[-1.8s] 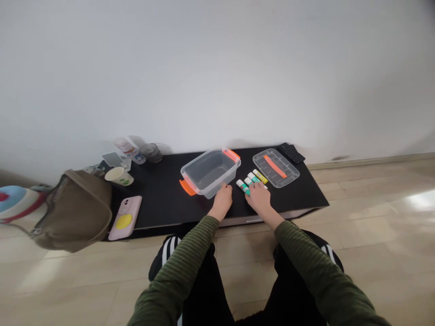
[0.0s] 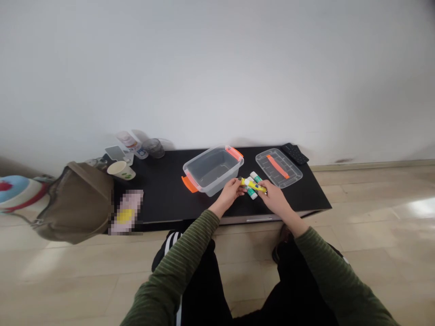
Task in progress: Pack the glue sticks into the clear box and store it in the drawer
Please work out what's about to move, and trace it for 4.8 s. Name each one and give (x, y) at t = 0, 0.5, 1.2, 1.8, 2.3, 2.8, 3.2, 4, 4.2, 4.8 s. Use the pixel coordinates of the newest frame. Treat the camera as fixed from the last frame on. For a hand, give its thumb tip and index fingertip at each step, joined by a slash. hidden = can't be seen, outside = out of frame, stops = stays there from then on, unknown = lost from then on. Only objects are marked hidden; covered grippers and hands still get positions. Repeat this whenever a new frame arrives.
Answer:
clear plastic box with orange latches: (213, 169) (213, 169) (213, 169) (214, 169) (212, 186) (215, 192) (217, 191) (220, 190) (222, 190) (224, 189)
yellow glue stick: (257, 187) (258, 188) (252, 191) (245, 178) (206, 187) (194, 219) (191, 222) stops
green and white glue stick: (257, 178) (257, 178) (257, 178) (257, 178) (257, 178) (257, 178) (257, 178) (258, 180) (261, 171) (198, 208)
left hand: (243, 178)/(242, 183) (246, 180)/(243, 186) (244, 187)/(242, 187) (192, 172)/(182, 158) (188, 199)/(183, 182) (187, 201)/(183, 186) (192, 198)/(189, 184) (193, 196)/(191, 183) stops
right hand: (260, 191)/(256, 186) (259, 191)/(254, 185) (256, 197)/(250, 189) (248, 185)/(248, 181) (220, 193)/(218, 186) (206, 220)/(204, 212) (213, 188)/(210, 187) (260, 181)/(263, 181) (263, 173)/(265, 171) (217, 204)/(217, 200)

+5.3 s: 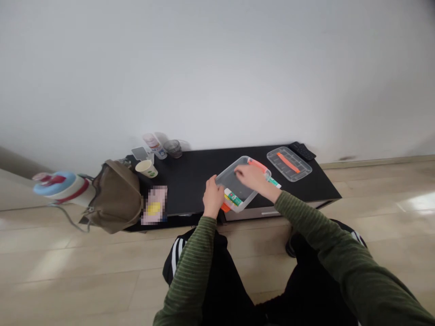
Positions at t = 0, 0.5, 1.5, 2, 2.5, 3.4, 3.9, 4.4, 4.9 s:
clear plastic box with orange latches: (241, 184) (242, 183) (243, 183) (243, 183) (244, 183) (254, 181) (260, 178) (259, 176) (262, 174)
green and white glue stick: (274, 183) (270, 179) (237, 180) (236, 191) (255, 182) stops
green and white glue stick: (265, 183) (265, 183) (265, 183) (265, 183) (265, 183) (287, 154) (261, 177) (270, 176) (270, 176)
left hand: (219, 187)/(217, 176) (219, 187)/(217, 176) (219, 186)/(218, 176) (220, 187)/(218, 176) (220, 187)/(218, 175) (229, 180)/(230, 169) (237, 174)/(239, 164) (238, 169)/(234, 158) (237, 166)/(234, 161)
right hand: (241, 174)/(237, 174) (271, 179)/(272, 177) (241, 185)/(243, 182) (242, 196)/(241, 194) (279, 150)/(276, 147) (286, 162)/(286, 160) (257, 180)/(260, 175) (280, 164)/(278, 159) (297, 185)/(294, 181)

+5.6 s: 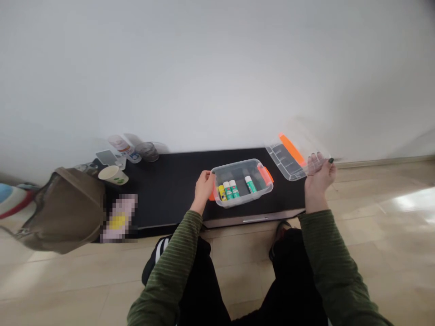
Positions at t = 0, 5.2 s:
clear plastic box with orange latches: (241, 182) (237, 246)
clear lid with orange handle: (296, 151) (237, 238)
left hand: (214, 174)/(214, 175) (216, 243)/(212, 231)
right hand: (330, 159)/(325, 160) (261, 247)/(259, 241)

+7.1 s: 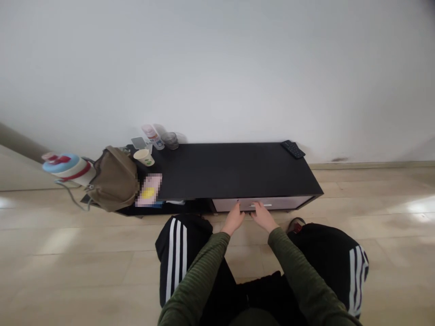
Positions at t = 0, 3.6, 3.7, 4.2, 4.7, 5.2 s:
clear plastic box with orange latches: hidden (270, 195) (261, 184) (250, 172) stops
clear lid with orange handle: hidden (270, 188) (261, 178) (251, 166) stops
white cabinet drawer: (260, 205) (263, 224) (261, 216) (258, 206) stops
left hand: (244, 214)/(245, 206) (239, 228)/(238, 231) (236, 219)/(236, 222) (219, 162)/(221, 168) (226, 160)/(226, 162) (222, 162)/(225, 168)
right hand: (253, 214)/(251, 205) (294, 184)/(299, 184) (283, 175)/(288, 176) (271, 164)/(273, 168) (274, 164)/(273, 172) (265, 163)/(264, 161)

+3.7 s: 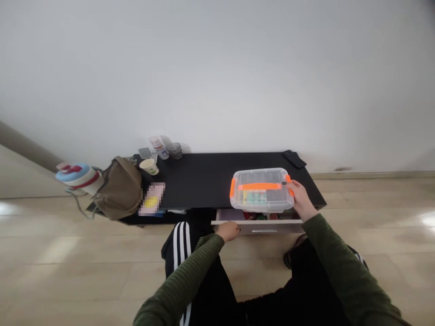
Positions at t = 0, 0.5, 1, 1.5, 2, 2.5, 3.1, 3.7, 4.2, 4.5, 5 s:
clear plastic box with orange latches: (262, 194) (252, 182) (251, 181) (249, 181) (248, 180) (232, 172) (231, 172) (229, 169) (229, 170) (222, 167) (224, 167)
clear lid with orange handle: (262, 187) (252, 176) (250, 176) (249, 175) (248, 172) (281, 162) (275, 172) stops
green and white glue stick: (256, 197) (256, 197) (256, 197) (256, 197) (256, 197) (256, 197) (256, 197) (239, 185) (227, 176) (234, 166) (244, 189)
green and white glue stick: (262, 197) (262, 197) (262, 197) (262, 197) (262, 197) (262, 197) (262, 197) (234, 168) (229, 171) (238, 159) (245, 182)
white cabinet drawer: (264, 227) (260, 217) stops
left hand: (238, 230)/(237, 233) (221, 172)/(222, 178) (228, 170)/(228, 172) (223, 171)/(227, 177) (224, 172)/(224, 178) (210, 172)/(213, 176) (207, 171)/(206, 168) (233, 183)/(230, 183) (233, 181)/(228, 185) (225, 175)/(226, 168) (234, 178)/(235, 182)
right hand: (284, 185)/(289, 186) (272, 174)/(274, 178) (275, 173)/(274, 182) (266, 172)/(265, 171) (270, 168)/(271, 160) (294, 168)/(298, 162) (290, 185)/(286, 187) (235, 170)/(235, 170) (227, 175)/(228, 170) (235, 172)/(236, 160) (249, 188)/(248, 182)

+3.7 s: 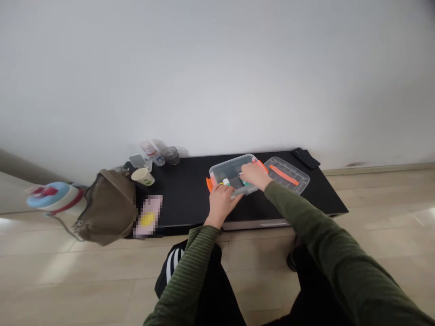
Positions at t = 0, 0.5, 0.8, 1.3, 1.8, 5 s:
clear plastic box with orange latches: (235, 176) (235, 176) (226, 174) stops
yellow glue stick: (243, 191) (243, 191) (243, 191) (243, 191) (243, 191) (275, 181)
green and white glue stick: (226, 183) (226, 183) (226, 183) (226, 183) (226, 183) (281, 179)
green and white glue stick: (243, 187) (234, 184) (243, 175) (255, 200) (264, 189) (264, 189)
green and white glue stick: (241, 176) (235, 178) (247, 167) (256, 192) (268, 185) (268, 185)
left hand: (241, 194)/(237, 193) (241, 192)/(235, 195) (232, 187)/(232, 177) (242, 188)/(243, 192) (258, 200)/(253, 195) (248, 191)/(243, 173)
right hand: (242, 177)/(242, 176) (232, 183)/(234, 176) (244, 182)/(244, 167) (260, 198)/(259, 191) (263, 195)/(270, 187) (273, 187)/(279, 183)

